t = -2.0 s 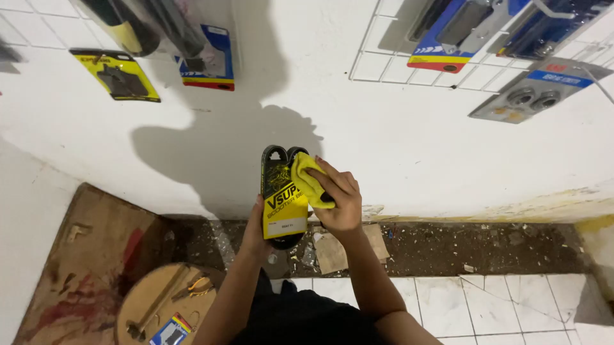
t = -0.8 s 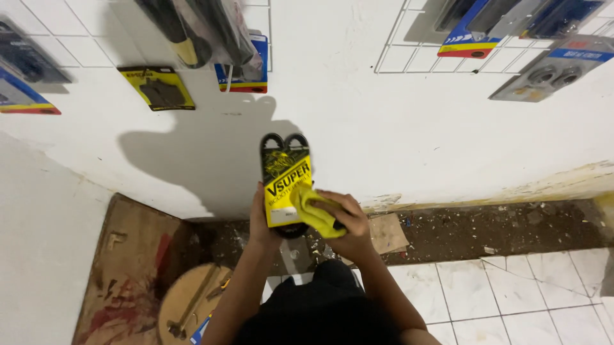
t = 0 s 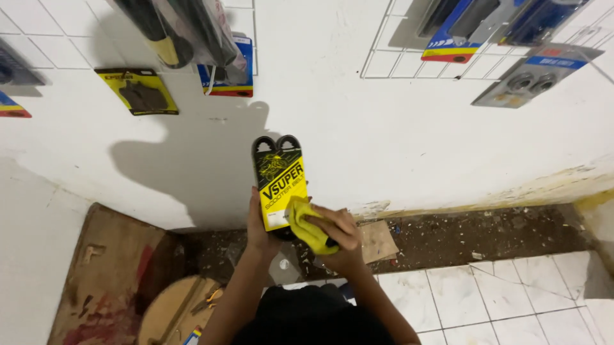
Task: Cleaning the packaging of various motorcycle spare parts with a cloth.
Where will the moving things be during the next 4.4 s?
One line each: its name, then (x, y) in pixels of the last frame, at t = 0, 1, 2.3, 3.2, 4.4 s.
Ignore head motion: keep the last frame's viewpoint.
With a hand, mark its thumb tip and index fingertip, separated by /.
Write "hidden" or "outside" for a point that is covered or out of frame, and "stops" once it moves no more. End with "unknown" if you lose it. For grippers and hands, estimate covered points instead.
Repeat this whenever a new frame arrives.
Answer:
scooter belt in yellow and black VSUPER sleeve: (282, 186) (294, 203) (292, 199) (297, 193) (304, 185)
yellow cleaning cloth: (309, 226) (310, 192) (305, 192) (354, 179) (310, 217)
left hand: (252, 182)/(286, 183) (270, 203)/(293, 202) (277, 198)/(294, 196) (267, 196)/(290, 191) (280, 201)/(295, 197)
right hand: (303, 233)/(306, 217) (308, 196)/(313, 181) (302, 202)/(308, 180) (354, 173)/(354, 165) (306, 226)/(311, 206)

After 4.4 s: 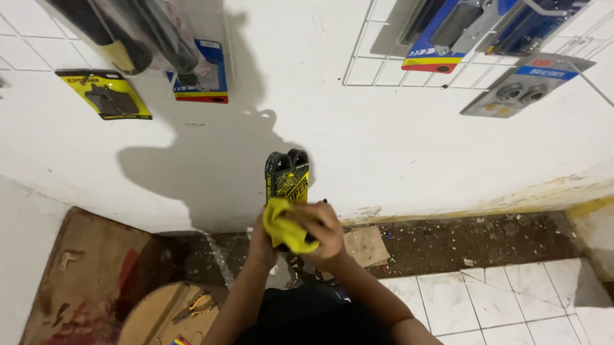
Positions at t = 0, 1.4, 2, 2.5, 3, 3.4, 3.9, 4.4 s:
scooter belt in yellow and black VSUPER sleeve: (287, 192) (280, 212) (288, 213) (290, 209) (249, 188) (289, 208) (267, 188) (270, 184)
yellow cleaning cloth: (287, 226) (294, 213) (302, 188) (319, 180) (295, 227) (311, 182) (283, 245) (282, 249)
left hand: (261, 208)/(277, 203) (267, 217)/(276, 204) (269, 218)/(282, 207) (261, 215)/(281, 214) (219, 188)/(251, 176) (260, 207)/(284, 208) (236, 194)/(260, 186) (242, 193)/(264, 186)
right hand: (282, 235)/(288, 215) (290, 224)/(294, 206) (293, 193)/(302, 173) (313, 182)/(322, 166) (292, 229)/(296, 216) (304, 187)/(312, 169) (279, 252)/(278, 235) (278, 254)/(277, 238)

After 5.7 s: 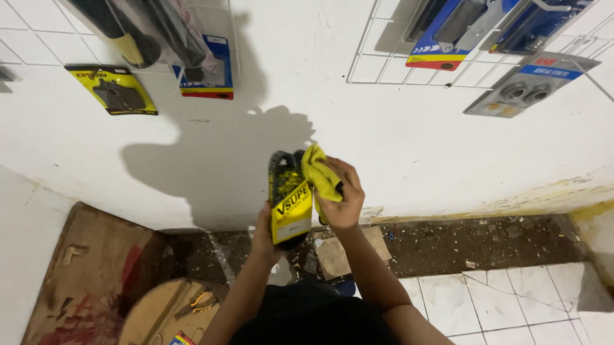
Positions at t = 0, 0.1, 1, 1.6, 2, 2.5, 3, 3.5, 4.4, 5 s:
scooter belt in yellow and black VSUPER sleeve: (291, 199) (285, 196) (286, 195) (284, 192) (287, 205) (281, 195) (281, 194) (290, 203) (283, 202) (274, 192)
yellow cleaning cloth: (320, 173) (316, 181) (314, 187) (282, 235) (295, 199) (297, 215) (284, 222) (316, 177) (314, 186) (312, 215)
left hand: (263, 202)/(288, 202) (256, 196)/(283, 195) (260, 194)/(282, 194) (258, 205)/(277, 204) (266, 199)/(287, 201) (252, 196)/(279, 197) (252, 195)/(280, 194) (261, 202)/(283, 205) (253, 197)/(277, 198) (241, 192)/(269, 192)
right hand: (311, 180)/(321, 163) (308, 186)/(315, 170) (306, 194)/(312, 176) (281, 243)/(280, 231) (290, 208)/(294, 188) (293, 222)/(294, 208) (282, 226)/(287, 215) (310, 185)/(314, 165) (308, 194)/(309, 174) (306, 223)/(308, 208)

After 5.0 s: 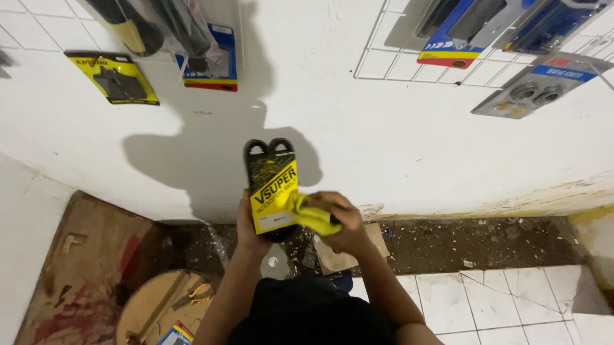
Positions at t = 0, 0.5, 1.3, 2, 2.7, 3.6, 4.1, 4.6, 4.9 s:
scooter belt in yellow and black VSUPER sleeve: (273, 189) (283, 200) (290, 201) (289, 204) (285, 205) (280, 190) (277, 193) (270, 189) (268, 181)
yellow cleaning cloth: (312, 214) (305, 185) (289, 206) (292, 201) (293, 198) (278, 235) (297, 205) (303, 201) (278, 235)
left hand: (240, 189)/(268, 189) (258, 199)/(282, 201) (270, 201)/(286, 201) (269, 203)/(288, 205) (266, 202)/(285, 205) (251, 197)/(276, 199) (253, 195)/(276, 196) (241, 189)/(267, 186) (238, 188)/(265, 186)
right hand: (306, 222)/(308, 206) (297, 192)/(302, 171) (285, 220)/(284, 196) (286, 209)/(290, 191) (287, 205)/(291, 188) (278, 233)/(275, 223) (286, 207)/(292, 193) (298, 203)/(304, 188) (274, 244)/(273, 225)

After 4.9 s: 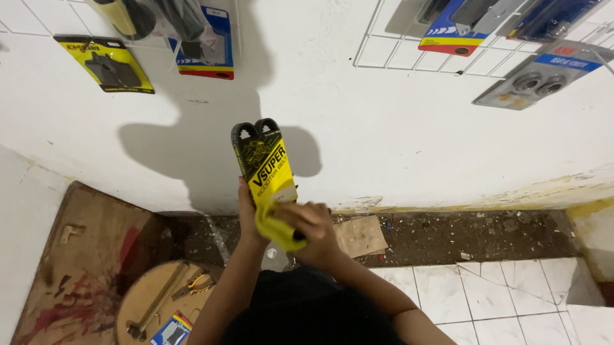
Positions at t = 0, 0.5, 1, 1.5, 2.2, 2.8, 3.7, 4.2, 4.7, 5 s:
scooter belt in yellow and black VSUPER sleeve: (268, 171) (259, 170) (251, 161) (258, 169) (264, 168) (271, 174) (282, 191) (286, 197) (290, 201) (290, 196)
yellow cleaning cloth: (277, 225) (308, 195) (276, 235) (293, 220) (285, 212) (277, 228) (310, 176) (310, 177) (309, 172) (284, 199)
left hand: (237, 177)/(264, 175) (230, 179)/(260, 176) (224, 178)/(251, 180) (230, 183)/(260, 177) (239, 181)/(266, 181) (246, 186)/(269, 183) (255, 196)/(275, 193) (266, 201)/(276, 188) stops
right hand: (273, 234)/(272, 214) (306, 197)/(309, 183) (276, 267)/(269, 227) (288, 222)/(288, 208) (279, 218)/(283, 200) (274, 244)/(273, 217) (301, 179)/(308, 165) (302, 183)/(308, 168) (303, 174)/(310, 161) (277, 209)/(282, 187)

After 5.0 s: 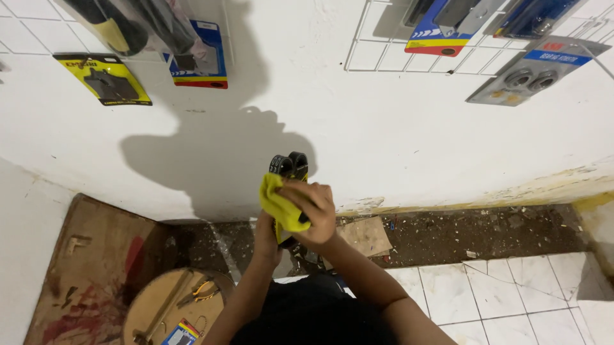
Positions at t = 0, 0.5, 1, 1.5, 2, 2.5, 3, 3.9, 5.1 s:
scooter belt in yellow and black VSUPER sleeve: (289, 199) (291, 203) (275, 190) (265, 182) (277, 192) (268, 184) (276, 180) (286, 188) (291, 193)
yellow cleaning cloth: (281, 202) (318, 165) (309, 187) (303, 210) (308, 196) (302, 192) (304, 206) (302, 200) (302, 163)
left hand: (268, 206)/(277, 196) (268, 207)/(279, 197) (247, 191)/(271, 191) (236, 187)/(262, 184) (248, 192)/(272, 191) (241, 188)/(268, 187) (248, 182)/(273, 183) (261, 186)/(284, 191) (267, 188)/(293, 191)
right hand: (275, 212)/(279, 190) (311, 166)/(320, 150) (300, 187)/(306, 174) (298, 215)/(299, 200) (300, 195)/(306, 181) (291, 193)/(297, 178) (300, 210)/(302, 195) (296, 204)/(303, 189) (297, 168)/(301, 151)

